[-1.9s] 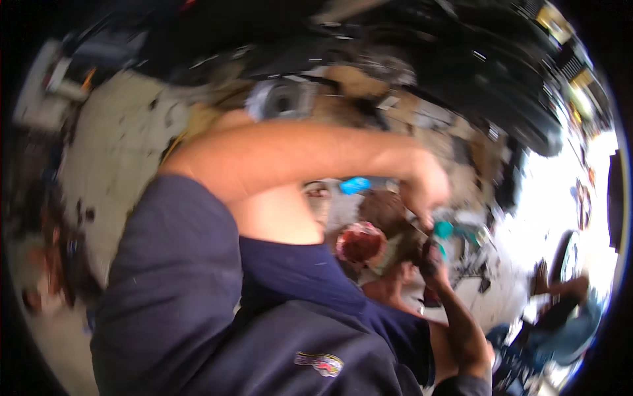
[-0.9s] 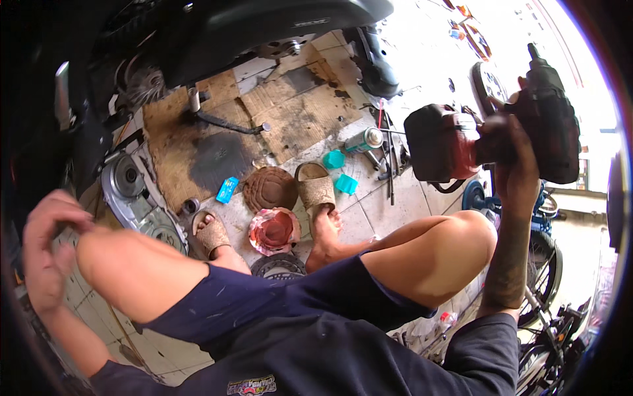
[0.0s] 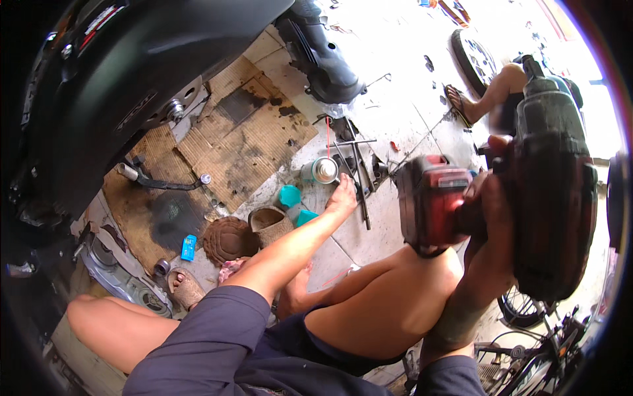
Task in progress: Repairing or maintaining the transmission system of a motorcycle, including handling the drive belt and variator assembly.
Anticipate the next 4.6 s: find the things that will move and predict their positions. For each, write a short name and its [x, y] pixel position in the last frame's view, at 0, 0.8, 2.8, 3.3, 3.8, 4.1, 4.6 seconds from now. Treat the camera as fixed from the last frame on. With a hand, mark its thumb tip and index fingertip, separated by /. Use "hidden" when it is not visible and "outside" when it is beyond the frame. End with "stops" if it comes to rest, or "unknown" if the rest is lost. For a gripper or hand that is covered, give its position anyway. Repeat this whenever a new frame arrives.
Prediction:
red and black cordless impact wrench: hidden hidden [233, 198] [250, 144] [243, 148] [244, 148] [248, 154]
metal wrench socket: hidden hidden [189, 145] [189, 121] stops
left hand: [347, 198]/[348, 184] [344, 165]/[340, 158] [191, 144]/[208, 146] [158, 114]/[193, 104] [168, 98]/[197, 90] [167, 95]/[196, 85] [175, 93]/[198, 84]

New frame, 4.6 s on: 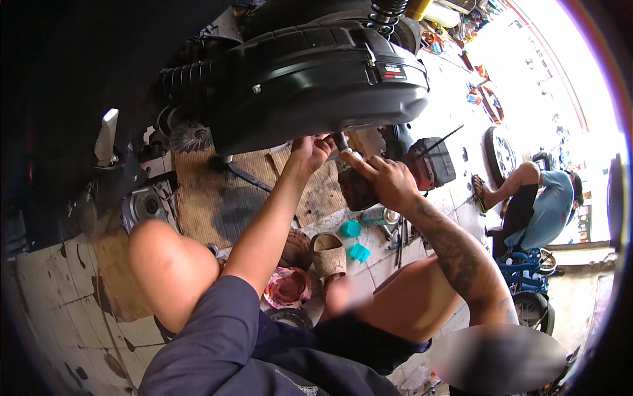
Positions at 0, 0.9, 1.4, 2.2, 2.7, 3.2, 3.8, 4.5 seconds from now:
red and black cordless impact wrench: [376, 182] [361, 203] [237, 189] [229, 187] stops
metal wrench socket: [340, 141] [336, 164] [214, 148] [205, 141] stops
left hand: [309, 114]/[324, 117] [339, 156]/[346, 166] [210, 146]/[224, 145] [247, 162]/[260, 154] [253, 160]/[260, 148] [178, 148]/[219, 130] [175, 141]/[203, 124] [172, 139]/[196, 124]
right hand: [375, 177]/[346, 152] [365, 215]/[349, 167] [237, 205]/[231, 154] [234, 184]/[214, 154] [233, 184]/[212, 154] [247, 189]/[222, 149] [244, 193]/[220, 146] [235, 198]/[223, 145]

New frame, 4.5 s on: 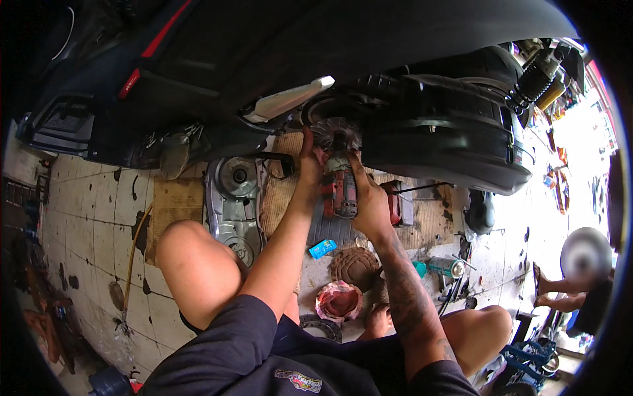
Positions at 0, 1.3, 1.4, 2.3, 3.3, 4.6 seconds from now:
left hand: [306, 126]/[330, 121] [298, 159]/[321, 147] [286, 134]/[299, 127] [306, 119]/[313, 120] [306, 121]/[323, 117] [314, 120]/[324, 121]
right hand: [343, 204]/[355, 153] [348, 199]/[349, 159] [346, 202]/[346, 158] [339, 204]/[352, 154] [337, 206]/[352, 153] [357, 200]/[353, 148]

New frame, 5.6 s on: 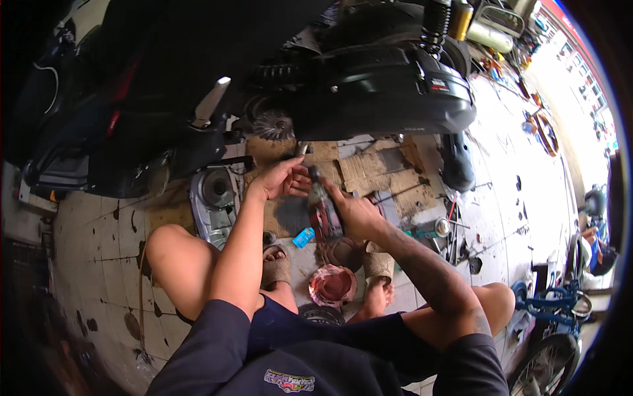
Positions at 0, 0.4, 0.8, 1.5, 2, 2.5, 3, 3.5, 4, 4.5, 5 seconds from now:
red and black cordless impact wrench: [332, 216] [299, 170] [297, 171] [297, 172] [304, 168] [347, 198] [420, 187] [424, 181] [415, 189] [421, 285] [409, 300]
round pink and red cloth pad: [332, 285] [332, 285] [332, 285] [332, 285] [332, 285] [332, 285] [332, 285] [332, 285] [332, 285] [326, 285] [350, 273]
metal wrench socket: [315, 172] [279, 129] [278, 129] [279, 129] [286, 129] [326, 164] [396, 148] [399, 142] [398, 144] [428, 255] [425, 282]
left hand: [302, 156]/[312, 175] [276, 139]/[287, 140] [255, 128]/[256, 128] [265, 130]/[260, 123] [276, 135]/[287, 137] [314, 158]/[323, 167] [388, 151]/[399, 153] [363, 125]/[371, 130] [389, 137]/[396, 142] [319, 303]/[318, 300] [349, 256]/[345, 255]
right hand: [345, 218]/[328, 173] [304, 180]/[294, 139] [306, 178]/[292, 135] [307, 179]/[292, 142] [311, 173]/[296, 137] [351, 205]/[334, 163] [419, 192]/[406, 153] [419, 184]/[403, 151] [417, 196]/[404, 152] [423, 296]/[433, 260] [419, 295]/[413, 283]

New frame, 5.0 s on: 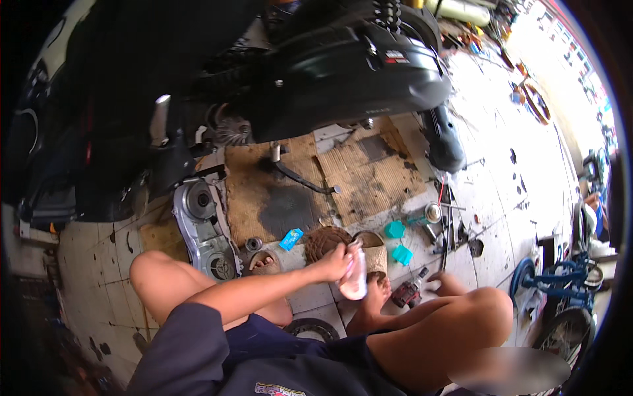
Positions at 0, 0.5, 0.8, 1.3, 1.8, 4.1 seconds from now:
round pink and red cloth pad: [352, 272] [398, 161] [384, 147] [202, 300] [218, 313] [218, 313]
left hand: [350, 254]/[345, 254] [363, 191]/[362, 194] [307, 174]/[312, 185] [226, 334]/[208, 289] [190, 265]/[182, 208] [230, 82]/[241, 79]
right hand: [428, 291]/[421, 278] [406, 153]/[414, 156] [377, 127]/[380, 124] [423, 96]/[392, 99] [429, 62]/[408, 64] [429, 81]/[450, 69]

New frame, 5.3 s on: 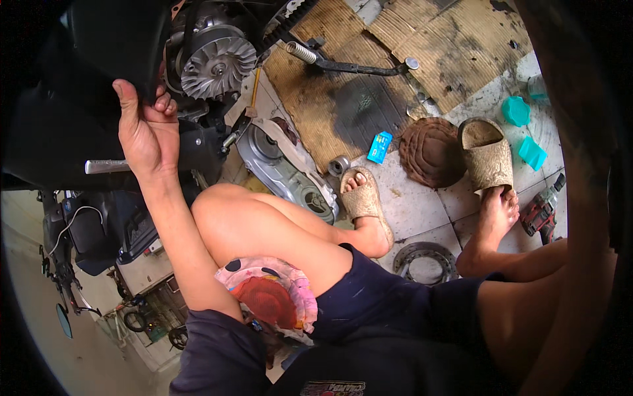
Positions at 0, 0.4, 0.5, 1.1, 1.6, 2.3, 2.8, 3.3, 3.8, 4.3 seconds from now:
left hand: [114, 88]/[148, 62] [122, 83]/[156, 63] [121, 82]/[151, 69] [148, 60]/[181, 64] [161, 67]/[187, 74] [145, 78]/[164, 91] [141, 77]/[162, 90] [137, 79]/[155, 84] [119, 85]/[144, 72] [114, 82]/[159, 66]

